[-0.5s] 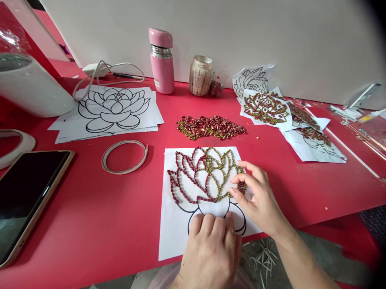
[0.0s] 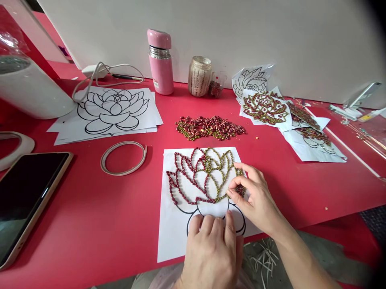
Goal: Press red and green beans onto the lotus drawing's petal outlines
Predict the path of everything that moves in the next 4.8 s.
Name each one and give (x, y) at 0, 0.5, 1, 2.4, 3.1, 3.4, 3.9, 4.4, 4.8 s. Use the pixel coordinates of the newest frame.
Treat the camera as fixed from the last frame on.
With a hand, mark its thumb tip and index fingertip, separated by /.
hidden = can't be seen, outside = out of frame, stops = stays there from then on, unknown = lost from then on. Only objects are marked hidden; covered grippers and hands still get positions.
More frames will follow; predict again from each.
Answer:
left hand: (234, 232)/(233, 212) (234, 226)/(233, 206) (233, 222)/(231, 200) (234, 224)/(231, 204) (234, 225)/(231, 205) (235, 225)/(233, 206) (210, 244)/(217, 230) (164, 231)/(160, 204) (165, 233)/(158, 205)
right hand: (230, 191)/(233, 191) (233, 190)/(233, 191) (232, 193)/(230, 195) (230, 193)/(231, 186) (233, 191)/(231, 185) (246, 183)/(244, 180) (258, 172)/(255, 164) (262, 174)/(257, 166) (275, 175)/(271, 166)

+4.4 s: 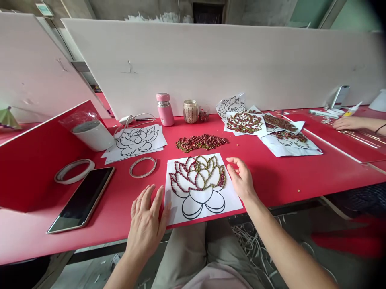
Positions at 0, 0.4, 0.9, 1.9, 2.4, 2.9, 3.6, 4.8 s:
left hand: (166, 204)/(164, 188) (167, 206)/(163, 188) (233, 227)/(226, 205) (159, 210)/(163, 192) (166, 214)/(173, 199) (167, 211)/(173, 198) (175, 151)/(178, 144) (172, 151)/(176, 149)
right hand: (230, 165)/(228, 161) (239, 164)/(238, 160) (235, 163)/(232, 158) (227, 166)/(223, 157) (226, 165)/(222, 160) (227, 163)/(223, 156) (223, 142)/(222, 135) (206, 149)/(206, 150)

